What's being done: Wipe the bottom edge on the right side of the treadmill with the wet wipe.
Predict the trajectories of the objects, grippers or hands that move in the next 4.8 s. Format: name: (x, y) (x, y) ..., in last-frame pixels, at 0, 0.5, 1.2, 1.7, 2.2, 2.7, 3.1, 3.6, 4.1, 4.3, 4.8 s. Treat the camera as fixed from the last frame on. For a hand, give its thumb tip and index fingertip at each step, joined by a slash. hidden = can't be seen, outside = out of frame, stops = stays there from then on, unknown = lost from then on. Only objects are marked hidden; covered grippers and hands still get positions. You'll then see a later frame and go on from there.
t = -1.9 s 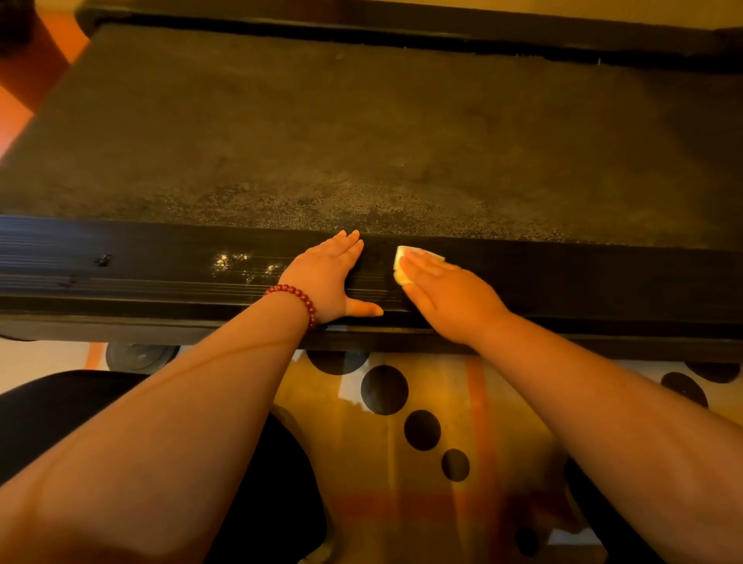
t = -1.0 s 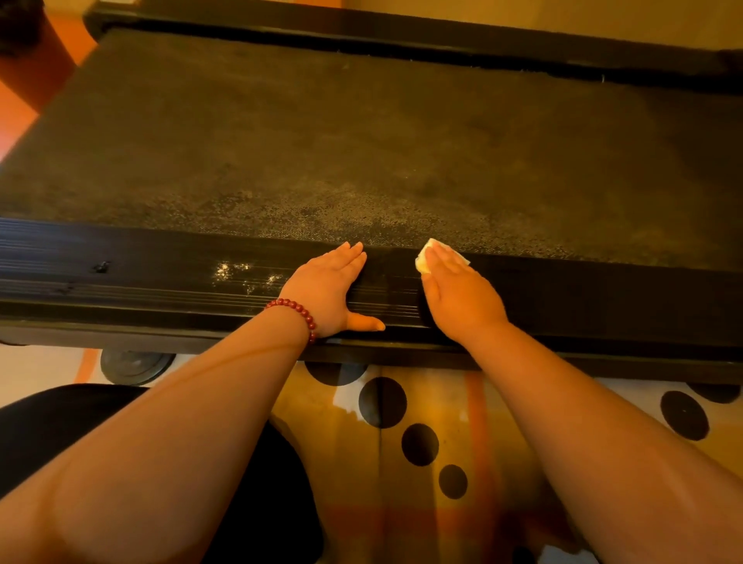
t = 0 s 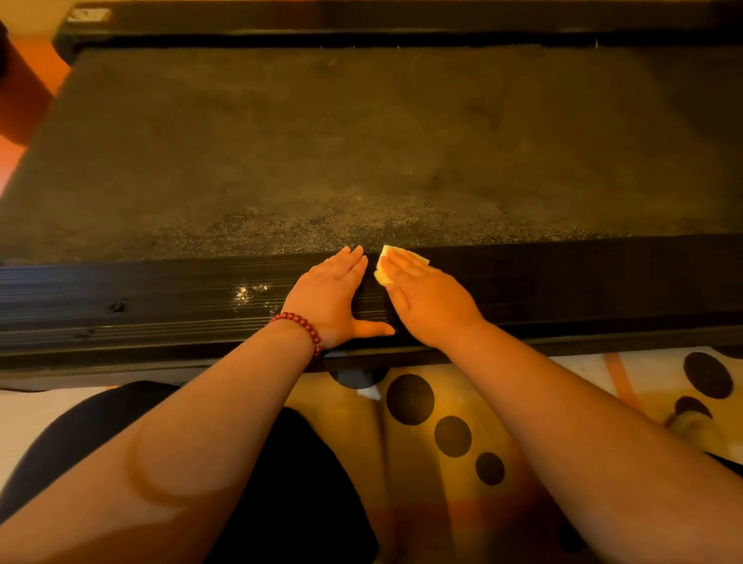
folded white wet wipe: (396, 262) (432, 256) (414, 285) (441, 284) (411, 303) (396, 312) (390, 316) (410, 298) (386, 295) (400, 287) (379, 272)
left hand: (395, 326)/(369, 246) (389, 329)/(368, 250) (379, 331)/(359, 260) (366, 332)/(350, 266) (368, 331)/(349, 269) (352, 331)/(342, 273) (342, 333)/(331, 275) (342, 332)/(333, 275) (343, 333)/(333, 274) (344, 333)/(334, 273) (344, 335)/(330, 263)
right hand: (392, 280)/(385, 249) (424, 271)/(423, 247) (414, 303)/(405, 276) (436, 301)/(432, 275) (404, 322)/(400, 289) (389, 336)/(389, 297) (382, 345)/(381, 301) (395, 319)/(402, 282) (373, 316)/(372, 290) (390, 305)/(389, 280) (361, 287)/(366, 273)

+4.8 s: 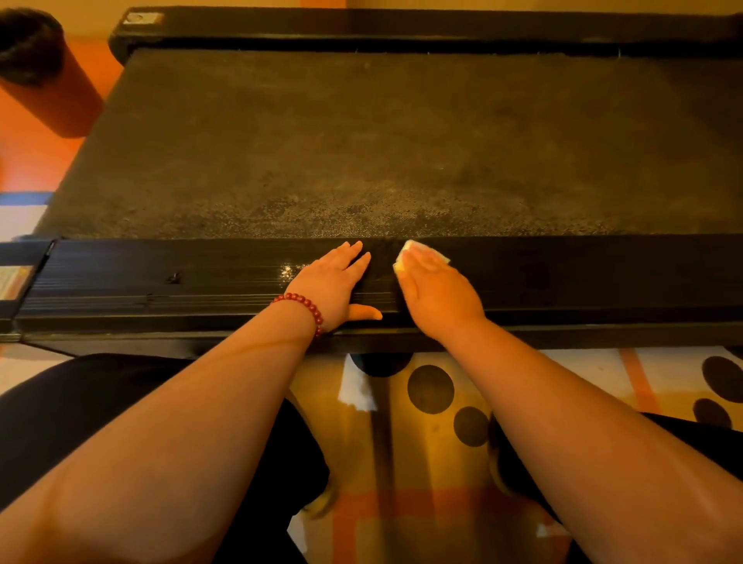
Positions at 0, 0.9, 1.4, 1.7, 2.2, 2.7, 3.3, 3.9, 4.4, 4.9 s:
folded white wet wipe: (416, 255) (399, 246) (436, 239) (392, 253) (410, 248) (401, 239) (358, 256) (391, 260) (372, 279) (361, 293)
left hand: (383, 311)/(369, 246) (384, 309)/(370, 242) (383, 309)/(365, 241) (381, 308)/(357, 241) (365, 307)/(342, 243) (363, 307)/(336, 235) (340, 310)/(324, 239) (337, 312)/(321, 244) (336, 312)/(317, 245) (322, 312)/(306, 253)
right hand: (400, 267)/(402, 256) (386, 265)/(389, 236) (419, 249)/(422, 243) (380, 271)/(379, 243) (398, 265)/(400, 240) (387, 247)/(389, 240) (352, 268)/(346, 243) (385, 282)/(382, 257) (361, 291)/(364, 266) (354, 309)/(351, 281)

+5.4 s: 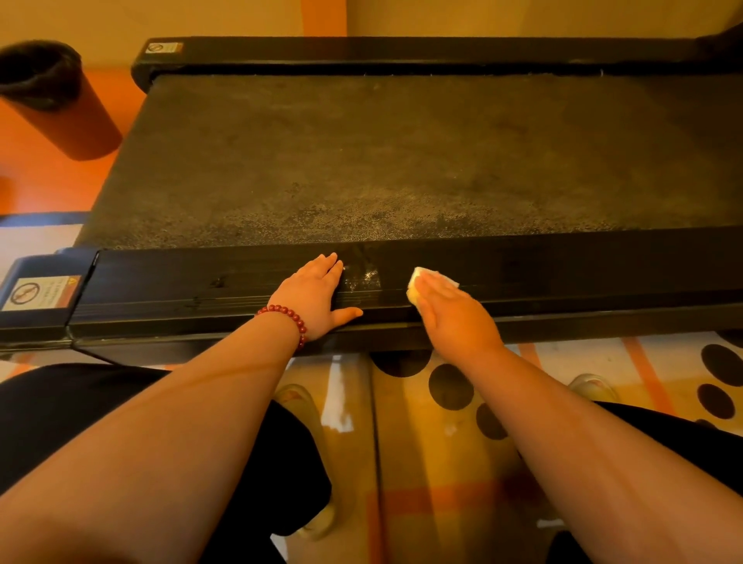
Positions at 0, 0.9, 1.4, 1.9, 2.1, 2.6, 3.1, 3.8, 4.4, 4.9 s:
folded white wet wipe: (427, 281) (412, 287) (378, 294) (389, 282) (394, 269) (368, 273) (398, 256) (366, 257) (392, 241) (350, 248)
left hand: (363, 306)/(341, 254) (347, 305)/(323, 253) (341, 305)/(321, 253) (342, 305)/(317, 246) (342, 306)/(316, 246) (341, 307)/(317, 244) stops
right hand: (425, 301)/(416, 273) (396, 302)/(403, 273) (366, 314)/(366, 281) (377, 295)/(375, 279) (376, 283)/(384, 258) (355, 291)/(355, 268) (383, 267)/(386, 252) (351, 278)/(355, 250) (374, 250)/(379, 242) (340, 263)/(340, 237)

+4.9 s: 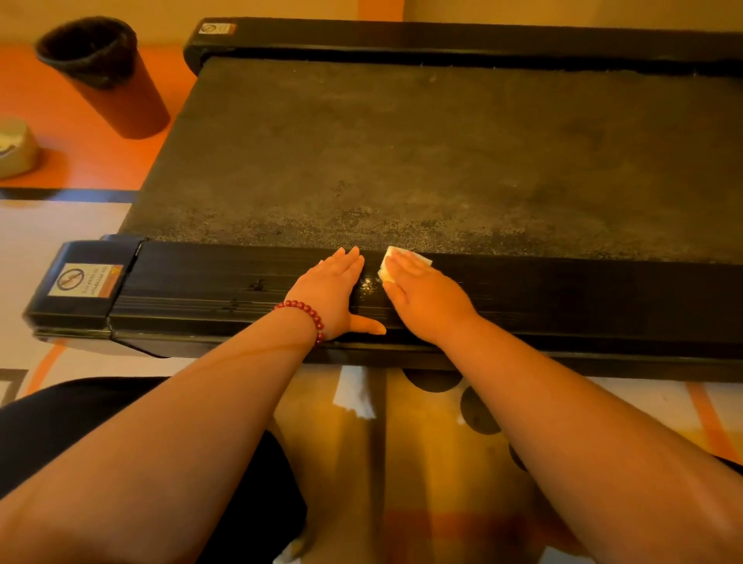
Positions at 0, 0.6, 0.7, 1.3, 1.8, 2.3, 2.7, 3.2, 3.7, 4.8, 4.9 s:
folded white wet wipe: (398, 262) (416, 251) (397, 253) (407, 257) (412, 265) (375, 284) (373, 300) (375, 319) (387, 312) (346, 307) (378, 294)
left hand: (388, 328)/(364, 248) (353, 324)/(340, 245) (352, 324)/(339, 246) (353, 323)/(339, 246) (353, 326)/(341, 247) (351, 323)/(337, 253) (340, 324)/(332, 267) (337, 326)/(333, 271) (316, 328)/(311, 273) (307, 322)/(299, 263) (306, 322)/(299, 262)
right hand: (387, 278)/(388, 248) (401, 257)/(406, 241) (381, 266)/(387, 242) (403, 275)/(399, 248) (409, 284)/(402, 267) (369, 300)/(362, 279) (368, 319)/(362, 293) (370, 335)/(365, 303) (375, 331)/(376, 307) (336, 330)/(341, 294) (362, 310)/(371, 283)

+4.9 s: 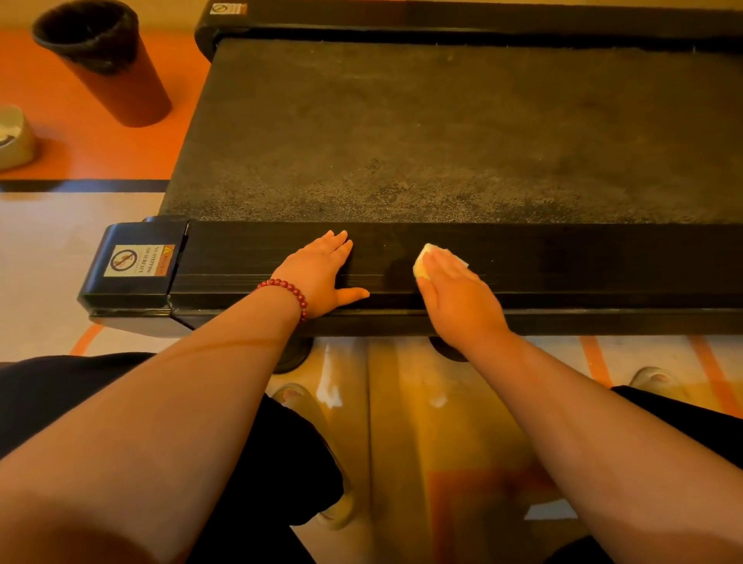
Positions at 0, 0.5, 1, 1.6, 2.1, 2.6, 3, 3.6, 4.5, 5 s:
folded white wet wipe: (434, 259) (433, 248) (391, 256) (425, 235) (404, 228) (388, 238) (389, 230) (409, 232) (388, 227) (374, 256)
left hand: (368, 289)/(352, 234) (370, 290)/(351, 229) (373, 290)/(355, 225) (373, 290)/(355, 224) (374, 290)/(355, 224) (374, 290)/(356, 224) (374, 289)/(355, 224) (373, 289)/(351, 222) (347, 289)/(333, 223) (347, 292)/(332, 231)
right hand: (423, 275)/(425, 250) (416, 258)/(422, 239) (383, 270)/(380, 244) (414, 243)/(420, 222) (385, 238)/(398, 218) (373, 251)/(383, 224) (372, 244)/(382, 221) (399, 243)/(407, 217) (374, 236)/(388, 215) (356, 274)/(367, 241)

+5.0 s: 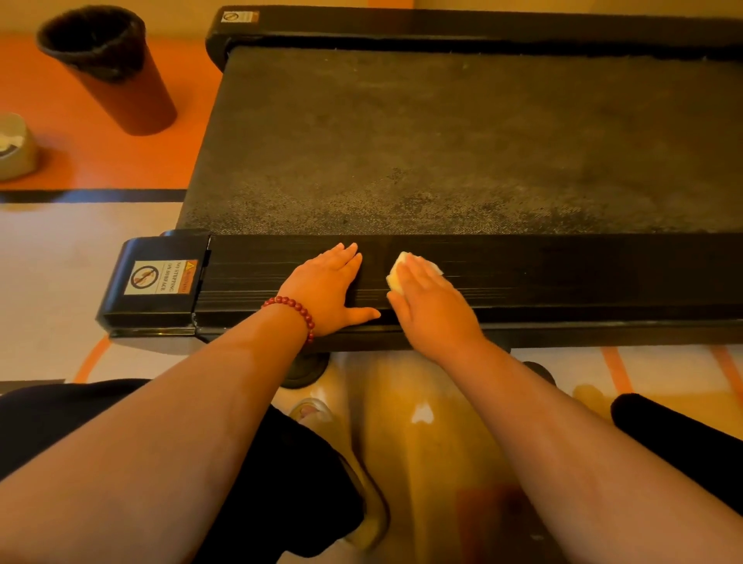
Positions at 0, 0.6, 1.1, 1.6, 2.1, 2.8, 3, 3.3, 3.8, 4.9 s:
folded white wet wipe: (407, 270) (424, 288) (441, 291) (404, 301) (398, 299) (381, 292) (419, 270) (390, 279) (413, 251) (379, 261)
left hand: (382, 308)/(363, 245) (373, 307)/(358, 248) (365, 306)/(354, 252) (356, 309)/(347, 255) (350, 305)/(334, 250) (350, 305)/(325, 243) stops
right hand: (390, 289)/(400, 254) (403, 308)/(422, 266) (406, 308)/(432, 267) (379, 341)/(394, 282) (378, 329)/(388, 276) (356, 324)/(370, 270) (389, 291)/(413, 249) (370, 306)/(381, 255) (385, 270)/(408, 231) (365, 282)/(370, 242)

